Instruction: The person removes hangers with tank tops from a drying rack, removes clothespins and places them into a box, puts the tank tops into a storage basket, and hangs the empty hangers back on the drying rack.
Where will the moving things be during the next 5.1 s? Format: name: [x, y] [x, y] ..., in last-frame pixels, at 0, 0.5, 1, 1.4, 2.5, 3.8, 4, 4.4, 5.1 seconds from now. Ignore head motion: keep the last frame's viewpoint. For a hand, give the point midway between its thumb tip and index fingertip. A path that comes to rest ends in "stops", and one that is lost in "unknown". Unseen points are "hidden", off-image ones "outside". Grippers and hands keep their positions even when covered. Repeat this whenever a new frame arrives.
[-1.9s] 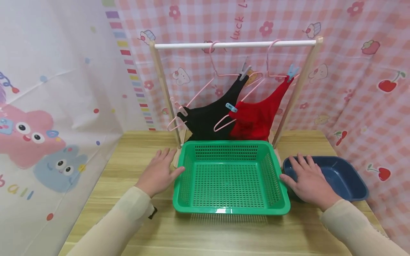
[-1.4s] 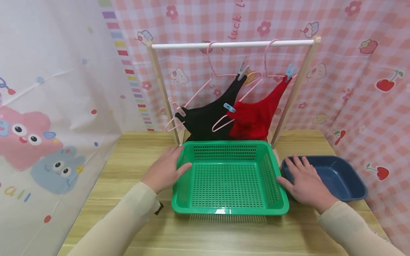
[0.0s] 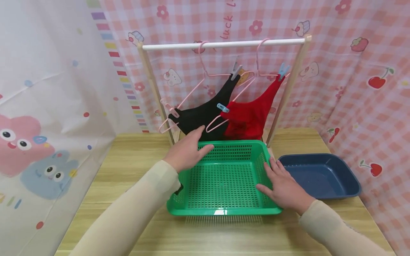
red tank top: [249, 117] [249, 117] [249, 117] [249, 117] [248, 116] [244, 116] [242, 117] [238, 118] [232, 127]
pink plastic hanger: [258, 78] [258, 78] [258, 78] [258, 78] [258, 75] [245, 74] [240, 75] [234, 79] [227, 94]
light blue clothespin: [223, 108] [223, 108] [223, 108] [223, 108] [222, 106] [210, 110] [206, 113] [200, 118] [191, 130]
light blue clothespin: [283, 70] [283, 70] [283, 70] [283, 70] [282, 68] [275, 62] [272, 64] [267, 68] [261, 84]
left hand: [208, 135] [218, 124] [224, 117] [227, 118] [225, 117] [214, 119] [210, 123] [204, 129] [196, 140]

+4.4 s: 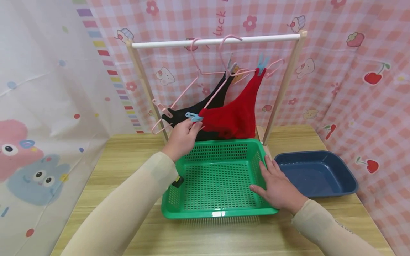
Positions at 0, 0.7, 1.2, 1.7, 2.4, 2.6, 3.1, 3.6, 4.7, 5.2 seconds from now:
red tank top: [234, 117] [228, 126] [226, 134] [224, 142] [221, 147] [221, 148] [222, 150] [222, 152] stops
pink plastic hanger: [229, 77] [221, 93] [218, 106] [217, 120] [218, 137] [217, 140] [218, 146] [223, 156] [223, 159] [225, 159]
light blue clothespin: [194, 117] [185, 130] [182, 140] [178, 150] [175, 162] [174, 164] [174, 169] [175, 174] stops
light blue clothespin: [262, 65] [256, 82] [254, 96] [252, 113] [252, 133] [251, 138] [254, 145] [259, 154] [261, 161] [262, 160]
left hand: [199, 129] [191, 140] [187, 151] [184, 159] [181, 170] [181, 171] [180, 177] [178, 181] stops

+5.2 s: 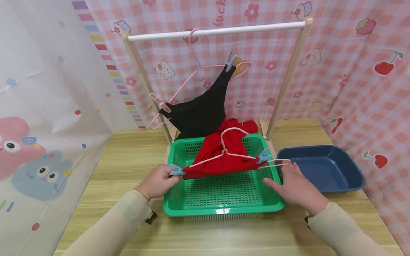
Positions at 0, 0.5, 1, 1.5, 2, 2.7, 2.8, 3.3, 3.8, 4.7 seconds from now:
right hand: [268, 169] [286, 154] [273, 135] [257, 128] [242, 129] [234, 131] [233, 132] [234, 134] [237, 132] [234, 129]

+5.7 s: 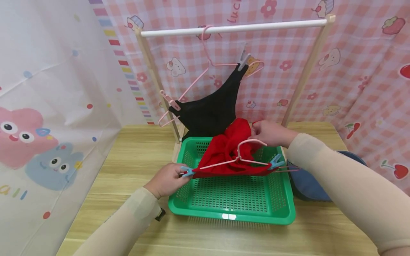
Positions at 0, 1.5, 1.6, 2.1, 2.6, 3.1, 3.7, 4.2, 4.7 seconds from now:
right hand: [248, 140] [242, 140] [242, 140] [242, 143] [242, 153] [242, 143] [247, 143] [250, 141] [243, 141]

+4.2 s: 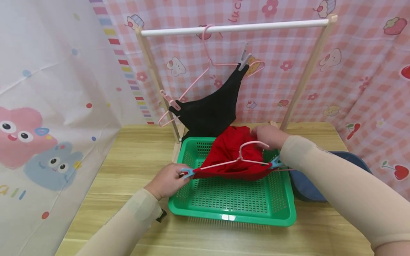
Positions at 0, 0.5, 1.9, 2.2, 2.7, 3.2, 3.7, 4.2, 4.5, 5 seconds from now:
red tank top: [233, 154] [233, 155] [232, 162] stops
right hand: [251, 141] [243, 141] [240, 150] [243, 149] [244, 146] [246, 149] [248, 145] [249, 149] [250, 147] [250, 146]

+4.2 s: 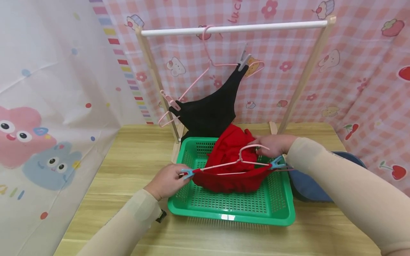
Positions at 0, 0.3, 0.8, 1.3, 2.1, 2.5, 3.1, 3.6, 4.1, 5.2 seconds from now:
red tank top: [232, 163] [232, 163] [231, 163] [231, 168] [232, 174] stops
light blue clothespin: [277, 164] [278, 164] [278, 165] [278, 167] [278, 169] [278, 168] [277, 167] [278, 164] [276, 159] [274, 156]
right hand: [249, 149] [249, 147] [249, 146] [251, 158] [249, 162] [248, 160] [256, 158] [263, 149] [269, 155] [266, 157]

